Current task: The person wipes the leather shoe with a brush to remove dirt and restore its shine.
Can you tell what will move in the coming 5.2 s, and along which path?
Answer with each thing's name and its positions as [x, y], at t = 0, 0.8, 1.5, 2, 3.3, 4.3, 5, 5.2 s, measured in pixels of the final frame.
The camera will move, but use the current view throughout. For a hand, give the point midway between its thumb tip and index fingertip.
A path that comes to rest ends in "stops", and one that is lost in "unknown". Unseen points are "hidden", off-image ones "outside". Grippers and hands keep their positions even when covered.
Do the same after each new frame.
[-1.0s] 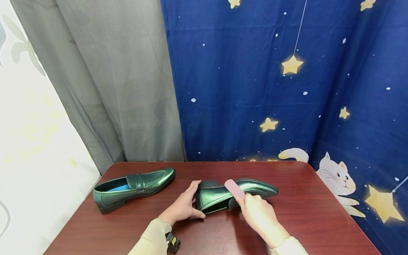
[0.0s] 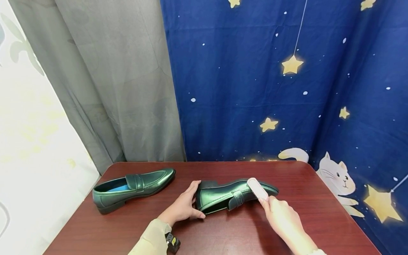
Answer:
dark green leather loafer: [234, 194] [235, 194] [234, 190] [235, 182] [233, 178] stops
pink shoe brush: [258, 190] [275, 194] [274, 191] [272, 192] [268, 198] [258, 201] [252, 204] [249, 203]
left hand: [199, 198] [200, 198] [200, 192] [199, 182] [200, 167] [191, 166] [155, 175] [143, 177]
right hand: [263, 206] [280, 211] [279, 208] [277, 208] [272, 213] [260, 216] [255, 219] [253, 220]

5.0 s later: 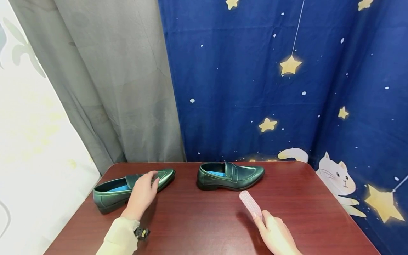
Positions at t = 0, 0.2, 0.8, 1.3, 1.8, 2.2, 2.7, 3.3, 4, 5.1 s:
dark green leather loafer: [131, 186] [131, 186] [134, 187] [134, 189] [144, 198] [161, 207] [185, 208] [204, 201] [210, 201] [214, 197]
pink shoe brush: [251, 204] [248, 203] [244, 208] [241, 207] [238, 208] [237, 208] [239, 204] [250, 196] [248, 197] [229, 197]
left hand: [155, 175] [142, 177] [112, 191] [103, 197] [110, 204] [125, 206] [153, 200] [175, 192] [179, 190] [184, 197]
right hand: [254, 219] [252, 220] [246, 223] [244, 222] [241, 224] [240, 224] [242, 220] [252, 212] [249, 213] [229, 214]

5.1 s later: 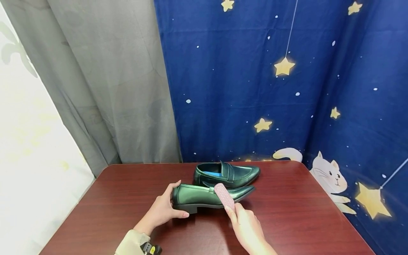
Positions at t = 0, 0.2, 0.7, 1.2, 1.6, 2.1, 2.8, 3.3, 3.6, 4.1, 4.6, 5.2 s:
pink shoe brush: [225, 197] [221, 196] [209, 196] [196, 199] [188, 198] [184, 198] [188, 200] [193, 201] [198, 202] [205, 201] [212, 202] [224, 201]
right hand: [226, 213] [223, 212] [210, 212] [196, 213] [189, 213] [185, 213] [189, 214] [194, 215] [199, 216] [207, 216] [214, 218] [226, 214]

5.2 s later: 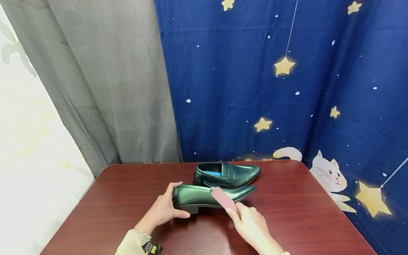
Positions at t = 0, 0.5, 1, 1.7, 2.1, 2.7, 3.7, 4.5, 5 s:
pink shoe brush: [224, 200] [236, 196] [250, 192] [256, 188] [256, 188] [250, 191] [232, 200] [216, 203] [203, 204]
right hand: [227, 213] [240, 211] [254, 205] [259, 202] [259, 202] [255, 206] [235, 215] [220, 217] [207, 218]

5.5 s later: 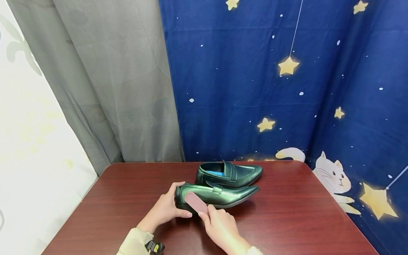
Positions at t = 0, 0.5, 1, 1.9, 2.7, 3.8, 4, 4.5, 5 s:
pink shoe brush: [197, 203] [192, 202] [188, 201] [193, 201] [212, 199] [238, 195] [243, 194] [252, 191] [254, 190]
right hand: [201, 217] [196, 215] [191, 214] [197, 214] [217, 213] [241, 211] [246, 209] [256, 207] [258, 206]

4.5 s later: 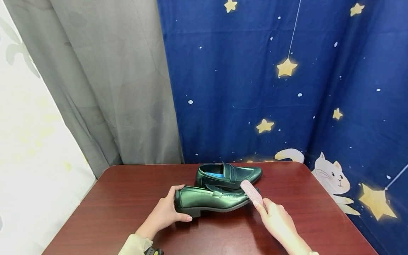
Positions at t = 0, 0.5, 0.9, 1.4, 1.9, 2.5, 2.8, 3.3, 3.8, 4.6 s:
dark green leather loafer: [214, 200] [214, 200] [214, 200] [214, 201] [216, 207] [218, 213] stops
pink shoe brush: [252, 193] [254, 192] [255, 191] [256, 190] [258, 195] [250, 202] [242, 203] [230, 199] [234, 199] [257, 198]
left hand: [184, 202] [184, 202] [184, 202] [184, 199] [185, 207] [185, 217] [184, 208] [182, 198] [183, 206] [182, 203]
right hand: [256, 209] [258, 207] [258, 205] [260, 206] [261, 210] [253, 215] [244, 216] [231, 212] [237, 212] [260, 212]

